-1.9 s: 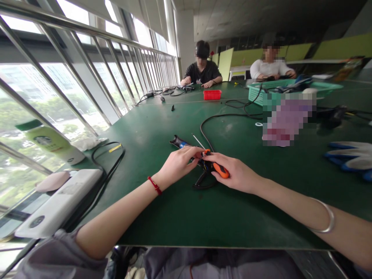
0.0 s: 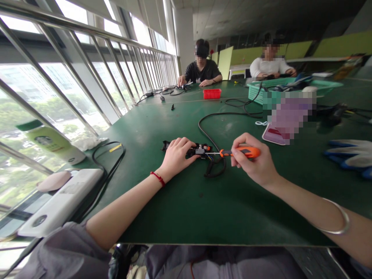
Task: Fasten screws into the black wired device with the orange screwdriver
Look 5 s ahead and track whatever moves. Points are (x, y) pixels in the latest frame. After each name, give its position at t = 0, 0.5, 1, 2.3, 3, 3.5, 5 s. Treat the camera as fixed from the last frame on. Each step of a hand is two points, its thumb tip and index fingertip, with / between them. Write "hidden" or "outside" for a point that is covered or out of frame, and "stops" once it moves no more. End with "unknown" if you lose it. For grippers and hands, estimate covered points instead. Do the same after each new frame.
orange and black screwdriver: (234, 153) (235, 153) (234, 150) (235, 149) (235, 146) (235, 146) (231, 144)
left hand: (198, 155)/(195, 148) (196, 155)/(196, 151) (197, 155)/(196, 151) (184, 155)/(178, 146) (186, 154)/(181, 147) (188, 153)/(183, 147) (189, 155)/(183, 147)
right hand: (231, 151)/(236, 153) (233, 151)/(237, 153) (232, 147)/(236, 150) (237, 147)/(241, 140) (239, 144)/(238, 135) (236, 145)/(238, 134) (231, 150)/(236, 133)

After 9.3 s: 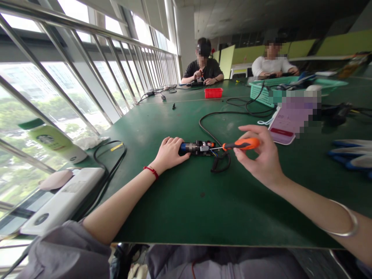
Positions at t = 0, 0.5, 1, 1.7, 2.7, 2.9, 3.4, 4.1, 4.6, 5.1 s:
orange and black screwdriver: (235, 146) (236, 145) (230, 164) (211, 171) (223, 144) (233, 135) (224, 144) (223, 143) (222, 143) (210, 140)
black wired device: (189, 147) (189, 147) (189, 147) (122, 139) (151, 131) (199, 151) (201, 152) (201, 151) (199, 151) (193, 145)
left hand: (189, 154)/(184, 146) (189, 154)/(184, 146) (192, 152)/(191, 142) (133, 139)/(122, 137) (156, 133)/(155, 128) (201, 156)/(202, 145) (142, 144)/(151, 135) (149, 140)/(151, 141) (153, 142)/(154, 145) (198, 142)/(199, 143)
right hand: (234, 150)/(239, 133) (235, 149)/(239, 135) (223, 172)/(222, 168) (215, 184)/(206, 177) (221, 160)/(217, 148) (228, 151)/(225, 138) (220, 160)/(219, 145) (220, 160)/(219, 145) (217, 158)/(217, 145) (209, 151)/(206, 140)

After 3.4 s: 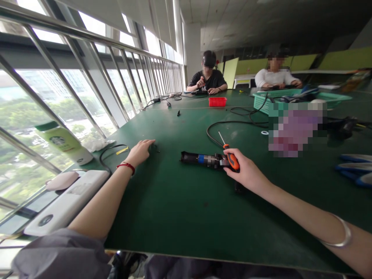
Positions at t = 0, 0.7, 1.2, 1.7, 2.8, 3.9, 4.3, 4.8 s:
orange and black screwdriver: (229, 153) (229, 152) (227, 152) (216, 148) (214, 155) (235, 145) (244, 147) (239, 149)
black wired device: (206, 160) (206, 159) (204, 158) (198, 153) stops
left hand: (148, 149)/(157, 140) (155, 146)/(157, 147) (159, 148)/(160, 150) (203, 150)/(205, 151) (203, 154)/(202, 150) (215, 161)/(214, 160) (206, 161)/(201, 149) (207, 162)/(200, 150)
right hand: (225, 170)/(224, 154) (225, 169)/(224, 154) (222, 167)/(222, 154) (214, 160)/(212, 149) (217, 165)/(211, 156) (236, 144)/(238, 143) (246, 143)/(246, 144) (240, 147)/(242, 147)

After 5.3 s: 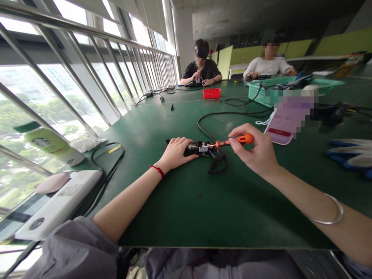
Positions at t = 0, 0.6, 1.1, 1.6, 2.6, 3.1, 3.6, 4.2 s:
right hand: (230, 142)/(232, 141) (231, 139)/(233, 130) (228, 144)/(233, 122) (225, 145)/(228, 134) (224, 146)/(230, 130) (225, 146)/(228, 139) (226, 144)/(229, 134) (224, 148)/(233, 126)

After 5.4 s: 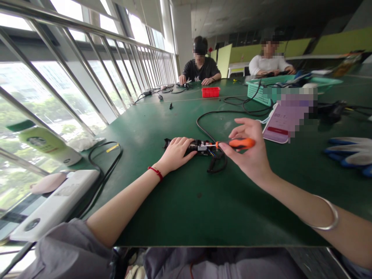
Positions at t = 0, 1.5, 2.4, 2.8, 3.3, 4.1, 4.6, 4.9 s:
orange and black screwdriver: (230, 145) (232, 143) (208, 167) (208, 167) (208, 167) (219, 144) stops
black wired device: (189, 146) (185, 146) (119, 139) (122, 139) (128, 127) (191, 141) stops
left hand: (197, 152)/(195, 142) (190, 150)/(190, 141) (129, 137)/(122, 132) (130, 138)/(126, 132) (136, 128)/(133, 120) (185, 139)/(185, 134) (154, 138)/(157, 136) (153, 138)/(157, 139)
right hand: (222, 146)/(233, 125) (226, 147)/(229, 128) (209, 179)/(200, 172) (208, 179)/(201, 172) (208, 177)/(201, 171) (217, 156)/(211, 142) (215, 158)/(209, 145) (215, 158)/(209, 144)

